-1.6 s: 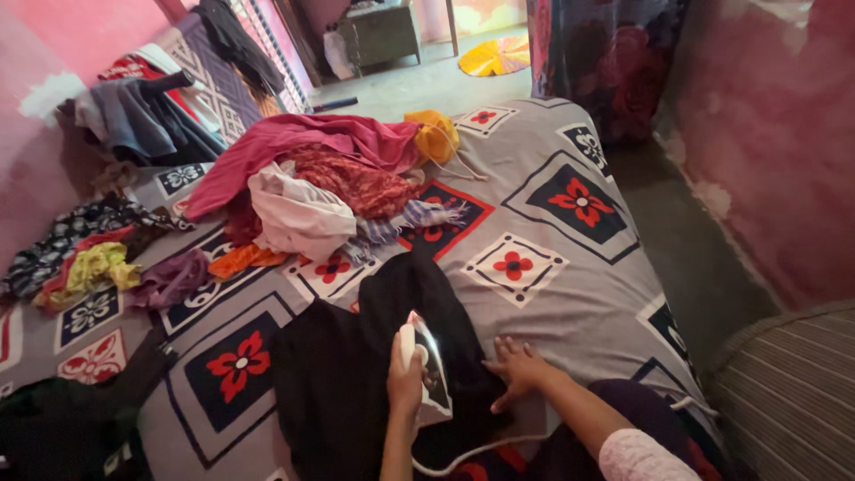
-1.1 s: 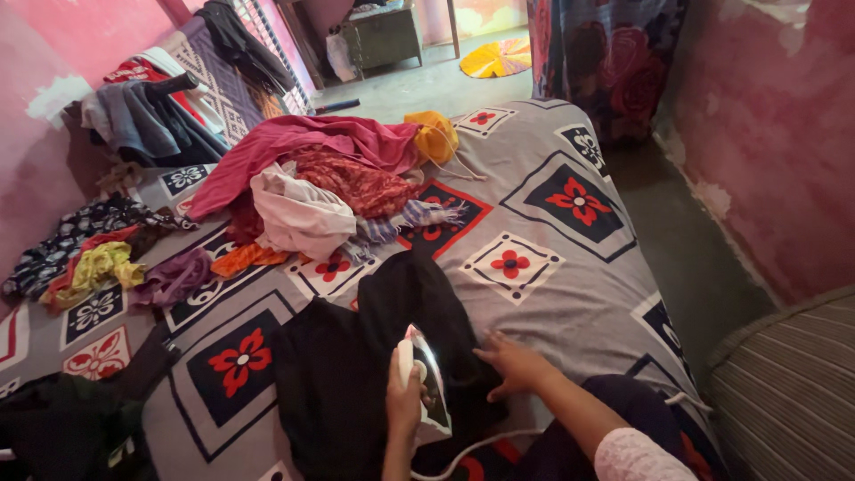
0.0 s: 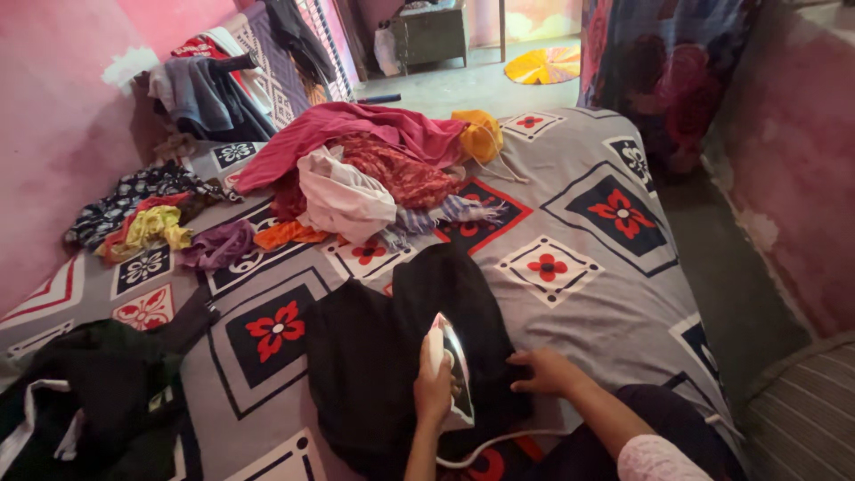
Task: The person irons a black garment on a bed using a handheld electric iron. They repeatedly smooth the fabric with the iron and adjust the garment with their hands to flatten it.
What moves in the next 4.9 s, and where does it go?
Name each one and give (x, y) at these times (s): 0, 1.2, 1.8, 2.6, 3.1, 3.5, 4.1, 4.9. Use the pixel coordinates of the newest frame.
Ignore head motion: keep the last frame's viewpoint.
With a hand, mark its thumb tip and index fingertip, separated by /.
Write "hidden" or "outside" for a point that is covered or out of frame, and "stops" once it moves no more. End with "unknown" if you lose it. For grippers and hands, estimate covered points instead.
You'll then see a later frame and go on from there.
right hand: (514, 389)/(509, 359) (512, 357)/(520, 325) (525, 345)/(521, 315) (518, 365)/(518, 330) (515, 389)/(517, 350) (515, 390)/(518, 358) stops

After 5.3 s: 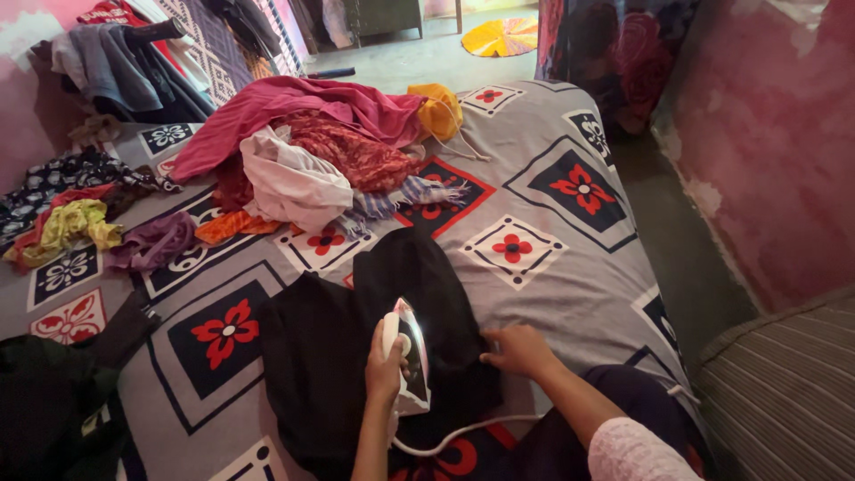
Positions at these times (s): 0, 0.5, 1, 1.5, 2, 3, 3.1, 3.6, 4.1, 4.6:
white and pink electric iron: (406, 355) (405, 365) (402, 361) (402, 364) (404, 361) (400, 370) (400, 370) (399, 370) (402, 375) (445, 324)
left hand: (399, 339)/(383, 320) (399, 349)/(382, 326) (398, 345)/(381, 323) (400, 348)/(382, 326) (399, 346)/(383, 324) (396, 354)/(378, 332) (397, 353)/(378, 331) (397, 354)/(375, 342) (405, 359)/(405, 357) (465, 305)/(450, 291)
right hand: (483, 360)/(484, 333) (471, 388)/(464, 366) (467, 414)/(454, 353) (465, 415)/(454, 355) (464, 418)/(452, 356) (464, 419)/(451, 361) (464, 418)/(452, 362) (461, 410)/(454, 366) (452, 448)/(439, 390) (464, 358)/(481, 320)

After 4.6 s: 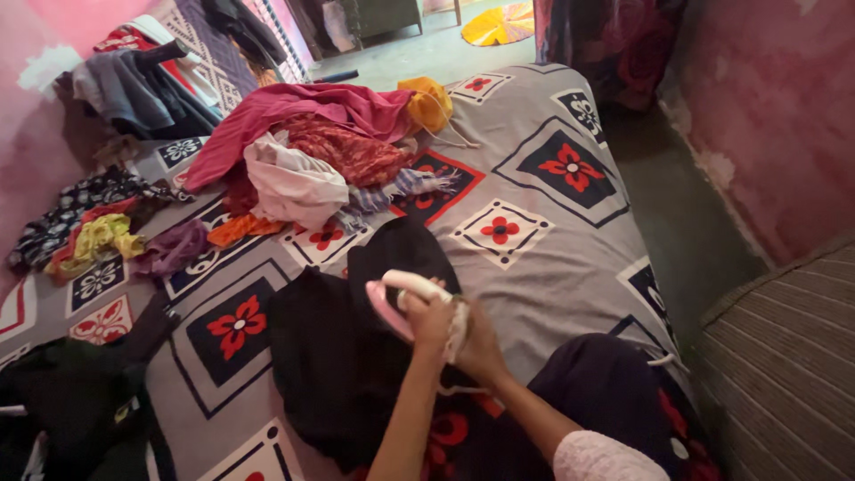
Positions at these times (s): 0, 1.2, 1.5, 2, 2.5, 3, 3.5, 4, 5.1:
white and pink electric iron: (417, 310) (532, 271) (522, 282) (522, 282) (522, 282) (522, 282) (522, 282) (522, 282) (521, 268)
black garment being ironed: (358, 343) (366, 339) (367, 337) (346, 348) (338, 301) (324, 325) (311, 349) (304, 233) (319, 334)
left hand: (444, 292)/(430, 280) (470, 384)/(450, 354) (459, 376)/(456, 350) (404, 362)/(399, 352) (264, 283)/(266, 263) (181, 356)/(179, 313) (166, 341)/(183, 317) (182, 314)/(193, 298) (444, 382)/(439, 342)
right hand: (439, 343)/(456, 305) (491, 317)/(541, 300) (459, 350)/(473, 312) (425, 398)/(422, 356) (359, 366)/(362, 347) (396, 267)/(399, 259) (372, 234)/(383, 222) (400, 212)/(404, 212) (544, 276)/(532, 265)

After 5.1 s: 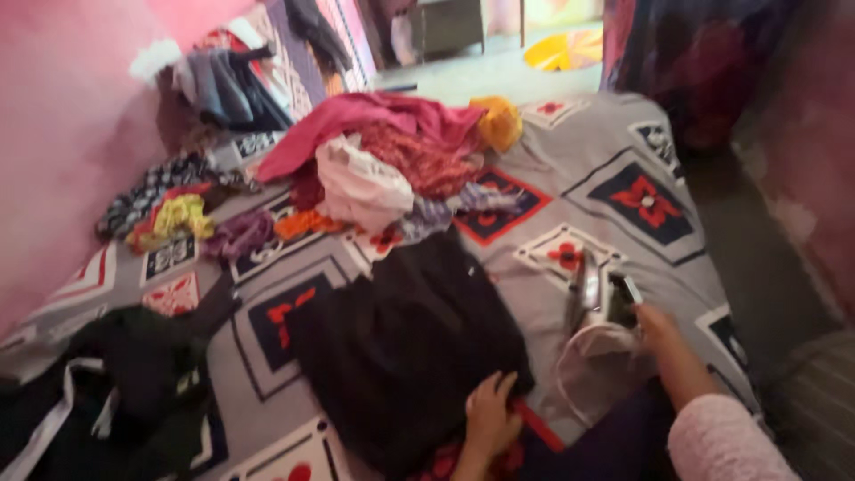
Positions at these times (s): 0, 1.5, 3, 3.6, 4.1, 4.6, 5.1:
white and pink electric iron: (603, 310) (497, 359) (485, 354) (490, 364) (493, 358) (482, 352) (476, 358)
left hand: (514, 416)/(512, 374) (434, 410)/(421, 386) (474, 403)/(484, 360) (501, 417)/(502, 368) (400, 394)/(385, 382) (391, 409)/(383, 393) (391, 405)/(381, 389)
right hand: (625, 321)/(611, 308) (461, 336)/(464, 307) (465, 326)/(482, 317) (469, 335)/(483, 327) (463, 327)/(472, 320) (452, 325)/(471, 327) (448, 332)/(467, 333)

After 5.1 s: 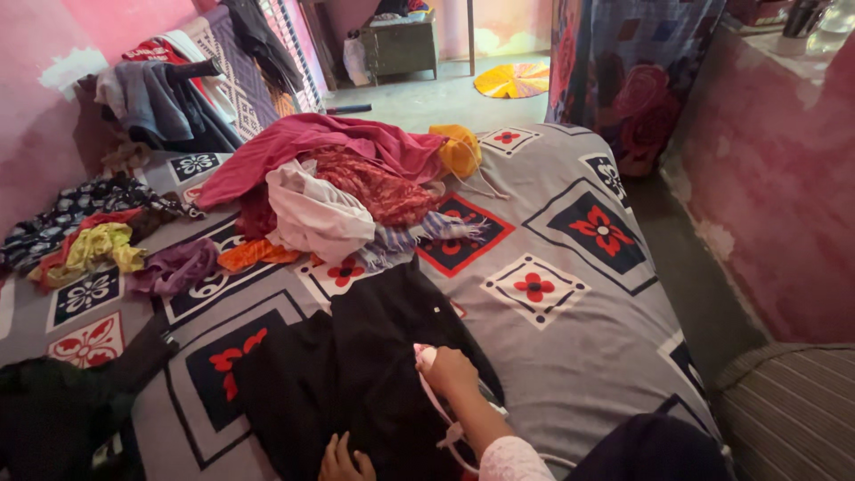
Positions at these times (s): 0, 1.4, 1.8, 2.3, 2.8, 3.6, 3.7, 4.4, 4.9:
white and pink electric iron: (450, 391) (439, 400) (446, 399) (438, 396) (427, 405) (434, 422) (433, 419) (431, 415) (437, 413)
left hand: (355, 446)/(342, 428) (366, 443)/(345, 430) (372, 449)/(350, 430) (370, 455)/(349, 438) (367, 454)/(346, 437) (371, 451)/(351, 434) stops
right hand: (416, 362)/(435, 361) (408, 376)/(428, 367) (409, 370)/(408, 360) (407, 368)/(408, 353) (405, 366)/(406, 355) (411, 391)/(411, 372) (411, 390)/(411, 373) (406, 390)/(406, 372) (402, 390)/(406, 371)

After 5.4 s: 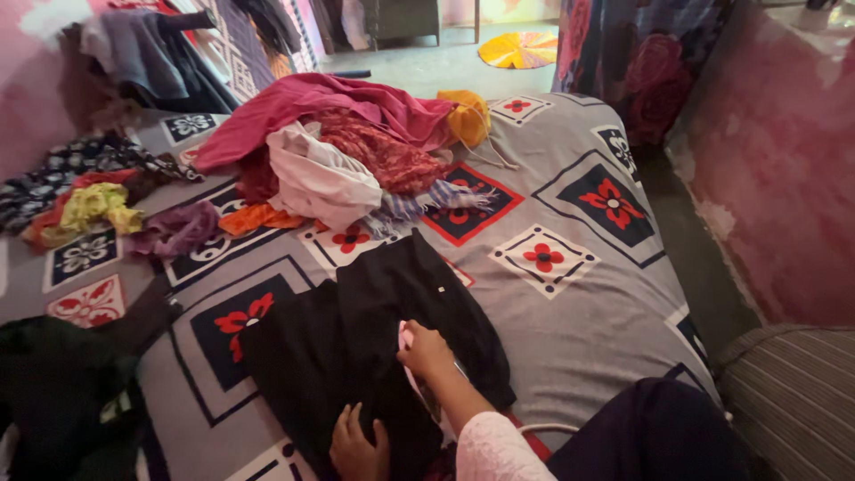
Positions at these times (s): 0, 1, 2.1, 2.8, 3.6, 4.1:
white and pink electric iron: (426, 370) (426, 370) (421, 389) (423, 392) (421, 391) (417, 386)

